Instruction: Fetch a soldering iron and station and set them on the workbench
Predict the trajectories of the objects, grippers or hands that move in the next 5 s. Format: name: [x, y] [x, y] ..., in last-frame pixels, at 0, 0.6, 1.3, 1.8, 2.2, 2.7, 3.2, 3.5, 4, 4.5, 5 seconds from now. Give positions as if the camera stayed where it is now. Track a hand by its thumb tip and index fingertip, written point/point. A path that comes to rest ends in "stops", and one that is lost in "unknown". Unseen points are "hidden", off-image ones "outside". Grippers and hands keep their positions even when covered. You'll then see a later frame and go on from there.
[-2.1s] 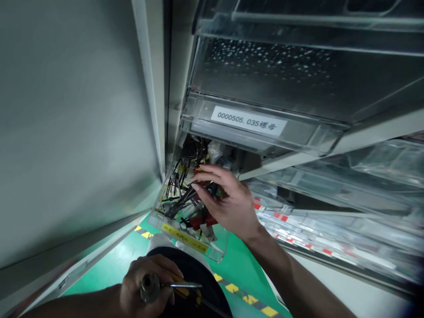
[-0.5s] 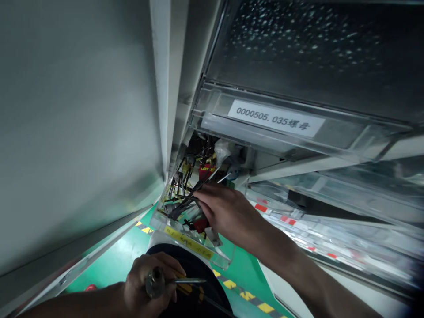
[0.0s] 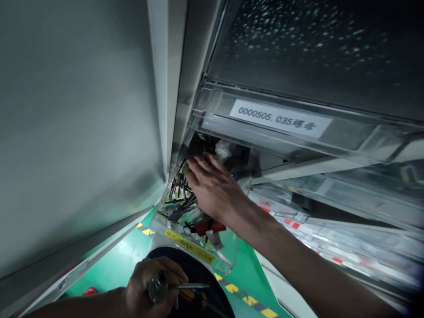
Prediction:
green-handled bit driver and yellow screwdrivers: [164, 290] [164, 290] [164, 292] [165, 296] [164, 300] [164, 297] [166, 300] [168, 307] [168, 302] [168, 296] [168, 290]
long silver screwdriver bit: [190, 286] [192, 287] [191, 289] [193, 294] [192, 297] [192, 293] [193, 297] [196, 305] [196, 300] [196, 292] [196, 287]
thin metal bit: hidden hidden hidden hidden hidden [187, 169] [200, 177] [213, 181] [211, 157] [198, 144] hidden
left hand: [177, 286]/[176, 285] [176, 291]/[175, 284] [176, 292]/[176, 290] [177, 293]/[175, 294] [176, 299]/[175, 299] [176, 294]/[175, 295] [177, 300]/[179, 310] [179, 308]/[182, 305] [180, 303]/[181, 311] [180, 296]/[179, 294] [182, 295]/[181, 283]
right hand: [196, 183]/[188, 176] [210, 180]/[201, 179] [206, 170]/[190, 161] [195, 161]/[190, 157] [192, 164]/[190, 167] [188, 170]/[183, 174] [195, 180]/[193, 177] [208, 187]/[206, 180] [206, 165]/[205, 165] [201, 149]/[194, 148] [203, 167]/[200, 169]

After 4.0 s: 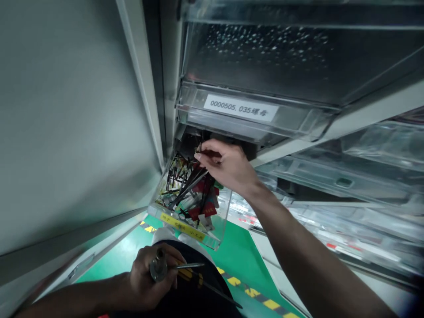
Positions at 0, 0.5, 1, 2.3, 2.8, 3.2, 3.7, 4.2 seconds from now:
green-handled bit driver and yellow screwdrivers: [164, 269] [165, 265] [165, 262] [166, 253] [167, 258] [167, 260] stops
long silver screwdriver bit: [188, 266] [188, 261] [189, 258] [187, 249] [188, 254] [189, 256] stops
thin metal bit: [200, 148] [190, 138] hidden hidden hidden hidden hidden hidden
left hand: [175, 269]/[175, 275] [175, 265]/[174, 262] [177, 266]/[176, 255] [174, 252]/[174, 247] [175, 255]/[176, 253] [177, 258]/[176, 256] stops
right hand: [196, 155]/[196, 155] [194, 142]/[188, 142] [197, 159]/[194, 161] [219, 176]/[215, 185] [204, 169]/[200, 177] [188, 180]/[186, 189] [189, 173]/[185, 180] [194, 192]/[195, 198]

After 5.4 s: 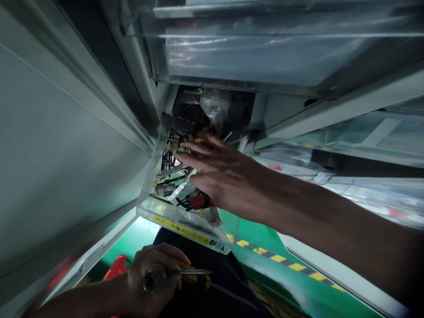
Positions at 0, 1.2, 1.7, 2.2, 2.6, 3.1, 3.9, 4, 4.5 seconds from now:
red packet with yellow stripe: [201, 145] [201, 145] [201, 145] [194, 141] [191, 153] stops
right hand: [192, 191]/[194, 187] [195, 181]/[194, 185] [210, 177]/[182, 168] [204, 177]/[200, 183] [199, 136]/[195, 128] [221, 150]/[213, 139] [220, 136]/[211, 128] [217, 133]/[209, 129] [219, 130]/[209, 118]

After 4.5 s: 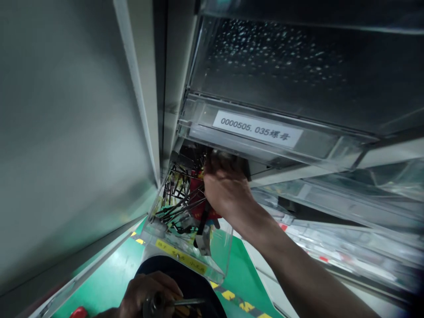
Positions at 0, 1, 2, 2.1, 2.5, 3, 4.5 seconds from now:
green-handled bit driver and yellow screwdrivers: [163, 306] [160, 306] [160, 312] [160, 310] [160, 303] [159, 311] [157, 314]
yellow-handled pliers: hidden hidden hidden [181, 159] [179, 172] [175, 194] [175, 194]

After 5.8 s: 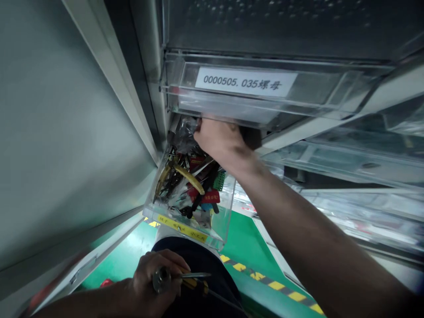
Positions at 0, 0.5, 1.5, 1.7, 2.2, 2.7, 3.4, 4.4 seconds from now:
green-handled bit driver and yellow screwdrivers: [168, 280] [167, 282] [166, 281] [166, 280] [167, 281] [168, 282] [168, 282] [146, 257]
long silver screwdriver bit: [194, 276] [194, 277] [193, 277] [194, 276] [194, 278] [195, 280] [194, 279] [173, 250]
short dark screwdriver bit: hidden hidden [183, 160] [183, 159] [188, 156] [191, 158] [188, 173] [187, 160]
left hand: [180, 276]/[178, 275] [179, 278]/[181, 276] [177, 280]/[178, 276] [177, 279]/[176, 277] [178, 278]/[176, 283] [178, 281]/[179, 289] [178, 281]/[175, 280] [165, 259]/[168, 263]

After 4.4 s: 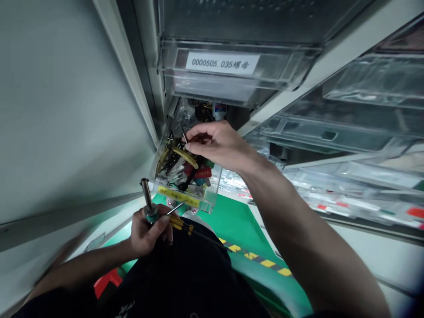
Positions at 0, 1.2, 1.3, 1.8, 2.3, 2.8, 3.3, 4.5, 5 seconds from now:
green-handled bit driver and yellow screwdrivers: [153, 215] [152, 219] [152, 219] [150, 221] [147, 217] [148, 217] [151, 219] [169, 227] [171, 224]
long silver screwdriver bit: [174, 209] [174, 215] [175, 214] [173, 215] [168, 211] [167, 212] [166, 223] [207, 198] [200, 204]
short dark screwdriver bit: [185, 136] [199, 166] [200, 169] [199, 174] [194, 169] hidden hidden hidden hidden
left hand: [168, 215]/[170, 219] [169, 220]/[168, 221] [169, 220]/[168, 222] [168, 222]/[167, 223] [163, 217]/[164, 219] [164, 216]/[164, 216] [170, 222]/[167, 221] [183, 230]/[181, 232] [182, 227]/[180, 230]
right hand: [184, 145]/[185, 144] [195, 172]/[196, 164] [198, 173]/[197, 166] [200, 178]/[195, 169] [192, 171]/[190, 148] [180, 208]/[174, 209] [172, 217]/[167, 230] [209, 193]/[213, 183] [195, 198]/[196, 195]

